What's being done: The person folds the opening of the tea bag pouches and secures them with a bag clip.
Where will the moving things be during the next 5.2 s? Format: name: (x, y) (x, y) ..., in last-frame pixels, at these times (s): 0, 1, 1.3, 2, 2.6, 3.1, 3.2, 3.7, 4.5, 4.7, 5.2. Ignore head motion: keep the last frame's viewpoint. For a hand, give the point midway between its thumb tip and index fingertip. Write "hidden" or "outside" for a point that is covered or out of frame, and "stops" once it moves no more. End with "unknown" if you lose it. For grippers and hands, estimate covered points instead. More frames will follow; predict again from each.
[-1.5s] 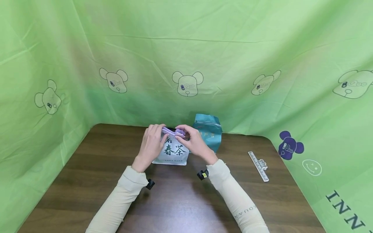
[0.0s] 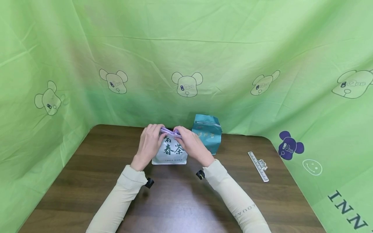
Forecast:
white tea pouch with calligraphy: (170, 148) (167, 136) (167, 136) (169, 137) (165, 135) stops
purple bag clip: (171, 133) (168, 122) (168, 122) (175, 122) (170, 120) stops
teal tea pouch: (207, 134) (207, 134) (207, 134) (207, 134) (206, 135) (206, 136) (207, 136) (207, 138) (200, 144) (198, 146) (189, 150)
left hand: (175, 130) (173, 119) (173, 119) (183, 120) (210, 119) (214, 120) (214, 120) (214, 123) (203, 128) (202, 129) (195, 132)
right hand: (184, 134) (181, 124) (181, 124) (193, 119) (227, 120) (226, 124) (226, 124) (228, 125) (219, 129) (218, 130) (208, 135)

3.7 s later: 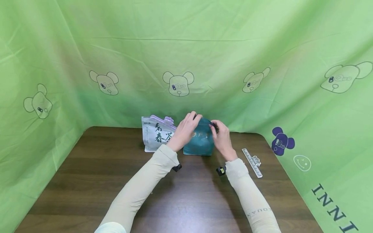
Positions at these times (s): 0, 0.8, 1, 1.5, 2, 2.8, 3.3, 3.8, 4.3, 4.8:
teal tea pouch: (200, 137) (193, 143) (190, 145) (182, 149) (182, 149) (185, 151) stops
left hand: (206, 122) (195, 127) (194, 128) (188, 131) (192, 131) (202, 135) stops
right hand: (220, 124) (212, 128) (210, 128) (201, 134) (204, 137) stops

